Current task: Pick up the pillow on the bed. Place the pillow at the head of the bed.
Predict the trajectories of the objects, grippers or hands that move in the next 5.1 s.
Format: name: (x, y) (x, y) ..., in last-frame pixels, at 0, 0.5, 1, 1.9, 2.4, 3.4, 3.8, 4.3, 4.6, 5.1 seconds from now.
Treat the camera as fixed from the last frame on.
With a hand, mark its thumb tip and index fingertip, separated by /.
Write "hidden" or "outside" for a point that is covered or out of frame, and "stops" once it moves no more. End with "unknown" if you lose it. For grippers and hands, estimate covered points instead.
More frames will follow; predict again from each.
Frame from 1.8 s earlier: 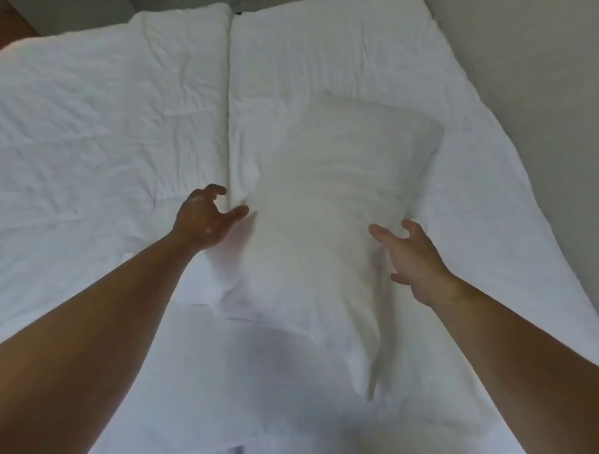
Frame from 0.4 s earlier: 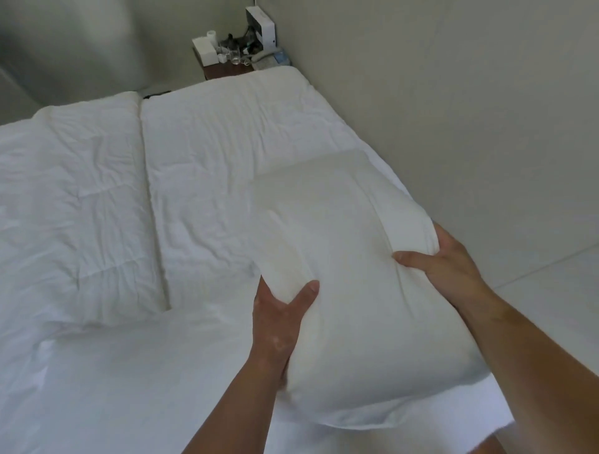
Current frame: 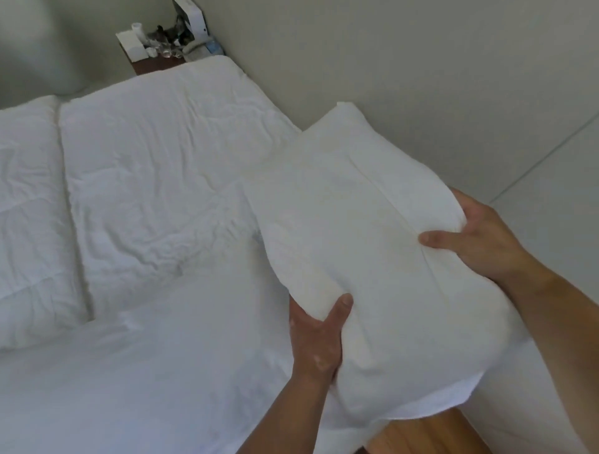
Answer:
white pillow: (379, 267) (403, 277) (396, 279) (387, 279) (397, 268) (423, 224) (414, 230) (424, 240) stops
left hand: (352, 298)/(315, 275) (409, 342)/(374, 328) (390, 299)/(339, 289) (362, 214)/(386, 191) (350, 180)/(362, 171) (380, 127)/(382, 113) (367, 144)/(377, 127) (361, 191)/(358, 151) (332, 301)/(314, 266) outside
right hand: (423, 243)/(423, 196) (448, 296)/(448, 252) (451, 314)/(457, 263) (458, 342)/(481, 296) (504, 333)/(518, 323) (528, 295)/(552, 279) (505, 293)/(531, 274) (512, 306)/(535, 264) (451, 332)/(453, 294) (372, 400)/(363, 373)

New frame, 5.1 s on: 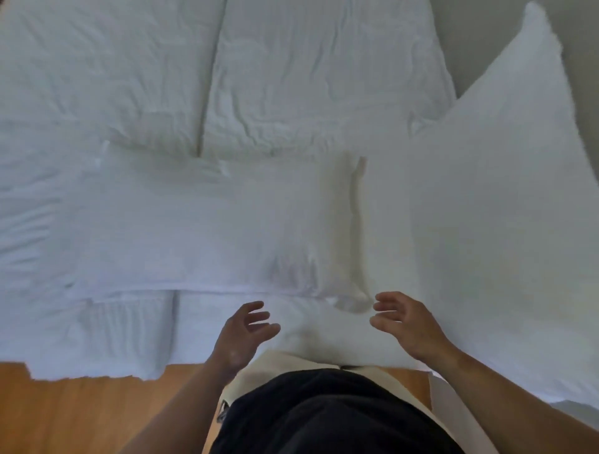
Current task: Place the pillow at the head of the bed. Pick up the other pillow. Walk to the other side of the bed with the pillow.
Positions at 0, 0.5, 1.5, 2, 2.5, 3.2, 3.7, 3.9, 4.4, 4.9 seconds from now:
white pillow: (220, 227) (220, 227) (196, 236) (221, 239) (115, 322) outside outside outside outside outside
left hand: (281, 327)/(267, 307) (201, 276)/(200, 294) (204, 254)/(206, 252) (154, 263)/(157, 261) outside outside outside outside outside outside
right hand: (371, 323)/(375, 302) (252, 208)/(258, 192) (199, 188)/(215, 185) (192, 189)/(225, 199) (82, 328)/(97, 296) outside outside outside outside outside

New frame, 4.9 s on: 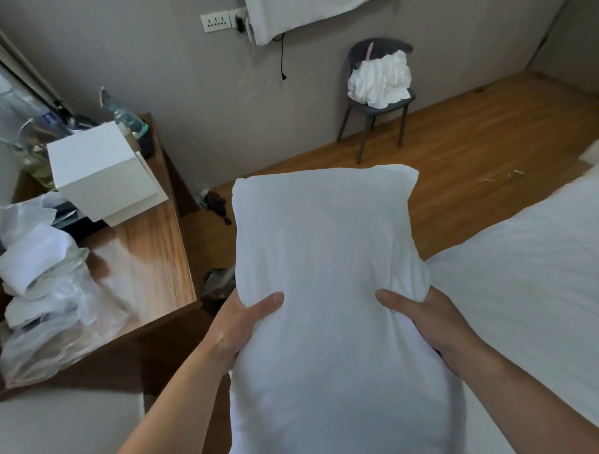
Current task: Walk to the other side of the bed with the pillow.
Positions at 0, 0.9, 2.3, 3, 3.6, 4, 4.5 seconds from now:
white pillow: (332, 309) (352, 134) (504, 55) (580, 29) outside outside outside
left hand: (287, 294)/(273, 277) (331, 112)/(322, 123) (495, 38)/(484, 39) (583, 2)/(567, 24) outside outside outside
right hand: (379, 290)/(385, 275) (381, 129)/(390, 127) (529, 50)/(542, 54) outside outside outside outside

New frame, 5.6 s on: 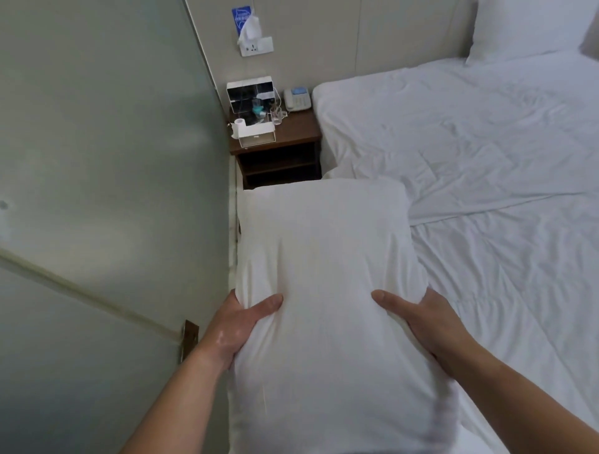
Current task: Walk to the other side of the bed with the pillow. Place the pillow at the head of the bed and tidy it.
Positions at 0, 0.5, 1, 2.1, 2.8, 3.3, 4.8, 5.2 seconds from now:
white pillow: (332, 314) (319, 193) (318, 137) (328, 63) (345, 45) (366, 47) (380, 78) (370, 77)
left hand: (284, 299)/(266, 285) (286, 172)/(272, 183) (289, 111)/(280, 123) (310, 43)/(307, 53) (331, 25)/(334, 40) (358, 22)/(360, 36) (373, 52)/(366, 65) (363, 54)/(358, 70)
right hand: (377, 294)/(383, 287) (349, 169)/(355, 168) (342, 115)/(348, 120) (346, 45)/(352, 45) (362, 31)/(368, 31) (382, 34)/(389, 40) (393, 64)/(399, 71) (391, 55)/(394, 53)

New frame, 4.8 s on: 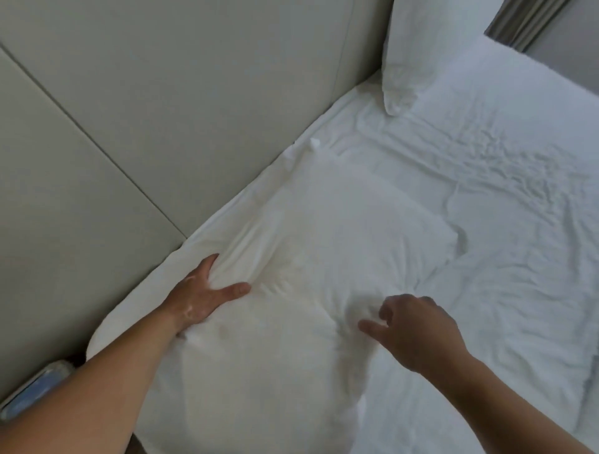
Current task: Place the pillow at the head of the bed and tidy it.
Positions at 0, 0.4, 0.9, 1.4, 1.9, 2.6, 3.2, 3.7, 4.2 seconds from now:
white pillow: (299, 304) (266, 307) (274, 300) (278, 297) (199, 253) (172, 222) (169, 217) (171, 227) (170, 238)
left hand: (250, 281)/(220, 252) (215, 302)/(203, 274) (208, 320)/(204, 293) (206, 343)/(190, 331) (103, 272)/(70, 256) (65, 236)/(27, 238) (59, 229)/(21, 233) (79, 234)/(52, 221) outside
right hand: (357, 321)/(381, 325) (290, 226)/(279, 189) (296, 222)/(277, 196) (308, 209)/(310, 191) (273, 146)/(282, 122) (248, 106)/(249, 84) (249, 100)/(246, 77) (253, 98)/(247, 63) (318, 211)/(333, 177)

